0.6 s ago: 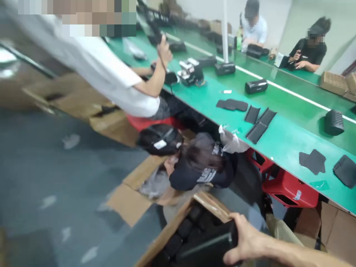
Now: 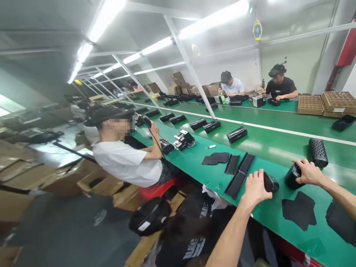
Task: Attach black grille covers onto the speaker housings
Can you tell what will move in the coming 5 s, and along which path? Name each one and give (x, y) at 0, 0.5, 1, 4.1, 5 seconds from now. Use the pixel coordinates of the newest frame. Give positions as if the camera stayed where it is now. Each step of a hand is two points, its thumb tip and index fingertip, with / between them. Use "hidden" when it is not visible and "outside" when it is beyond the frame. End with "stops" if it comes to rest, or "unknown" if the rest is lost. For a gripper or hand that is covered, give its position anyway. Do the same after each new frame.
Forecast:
black speaker housing: (294, 177) (294, 176) (296, 174) (295, 187) (289, 171)
black speaker housing: (269, 183) (273, 173) (270, 168) stops
black grille cover: (246, 162) (246, 162) (246, 165) (275, 181) (282, 178)
left hand: (269, 198)/(264, 172) (273, 174)/(271, 159) (244, 155)/(243, 159) (263, 165)/(283, 168) (271, 159)/(290, 160)
right hand: (300, 180)/(293, 163) (296, 180)/(295, 162) (287, 180)/(312, 180) (295, 167)/(306, 158) (280, 158)/(297, 147)

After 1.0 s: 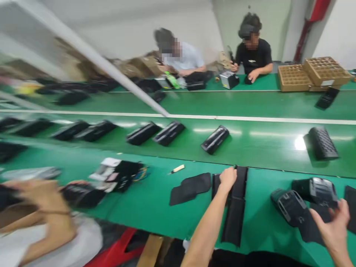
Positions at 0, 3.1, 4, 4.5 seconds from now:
black speaker housing: (316, 191) outside (343, 231) (340, 211)
black grille cover: (240, 182) (310, 234) (320, 228) (353, 199)
left hand: (235, 171)/(235, 174) (285, 213)/(325, 221) (297, 201)/(324, 194) (295, 185)/(331, 179)
right hand: (310, 208)/(338, 197) outside (328, 218)/(334, 174) outside

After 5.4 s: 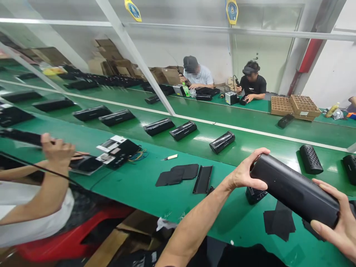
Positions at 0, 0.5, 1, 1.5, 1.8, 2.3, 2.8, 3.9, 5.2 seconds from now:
black speaker housing: (295, 190) (285, 191) (292, 193) (298, 205) (285, 204) (288, 209) (290, 206) (275, 165) hidden
black grille cover: (285, 193) (283, 202) (293, 194) (310, 207) (305, 209) (296, 213) (287, 218) (276, 165) hidden
left hand: (268, 191)/(270, 153) (272, 174)/(265, 168) (268, 181)/(278, 195) (275, 191)/(269, 182) (279, 201)/(273, 175) (272, 205)/(265, 181) (274, 186)/(270, 179) (267, 151)/(263, 147) (205, 208)/(206, 208)
right hand: (312, 215)/(321, 185) (306, 185)/(300, 179) (304, 211)/(294, 195) (299, 219)/(300, 194) (298, 233)/(294, 192) (308, 222)/(309, 206) (313, 213)/(307, 201) (289, 172)/(283, 175) (254, 202)/(263, 195)

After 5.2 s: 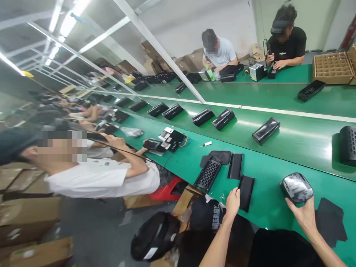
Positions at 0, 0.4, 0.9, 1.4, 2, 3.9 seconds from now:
black speaker housing: (297, 189) (317, 182) outside outside outside hidden
black grille cover: (245, 193) (254, 191) (284, 196) (289, 204) (291, 202) (284, 190)
left hand: (239, 189)/(239, 189) (248, 186)/(248, 187) (275, 181)/(285, 187) (285, 196)/(295, 190) (290, 205)/(290, 187) (272, 177)/(294, 183)
right hand: (289, 198)/(300, 190) (324, 185)/(322, 183) outside/(354, 223) outside outside unknown

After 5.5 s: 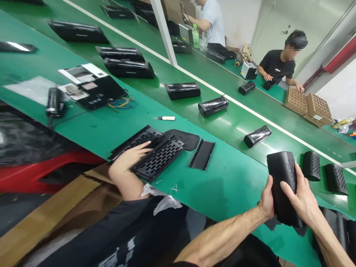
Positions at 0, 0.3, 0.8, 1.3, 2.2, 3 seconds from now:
black speaker housing: (285, 188) (292, 190) (298, 191) (299, 176) (289, 201) (280, 212)
black grille cover: (273, 189) (280, 186) (294, 181) (310, 175) hidden hidden
left hand: (271, 175)/(291, 177) (278, 175)/(294, 178) (286, 176)/(295, 178) (283, 168)/(297, 173) (305, 184)/(287, 166) (264, 229)/(269, 198)
right hand: (283, 181)/(297, 166) (293, 181)/(303, 167) (299, 189)/(310, 172) (293, 203)/(320, 192) (290, 216)/(302, 195) (307, 206)/(292, 196)

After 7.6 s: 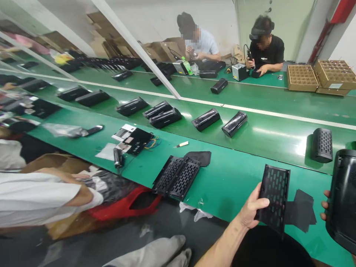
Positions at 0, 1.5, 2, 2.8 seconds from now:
black speaker housing: (343, 200) hidden (344, 194) (311, 187)
black grille cover: (273, 199) (274, 199) (273, 191) (273, 183)
left hand: (269, 201)/(272, 184) (272, 208)/(272, 188) (259, 178)/(277, 183) (260, 173)/(282, 179)

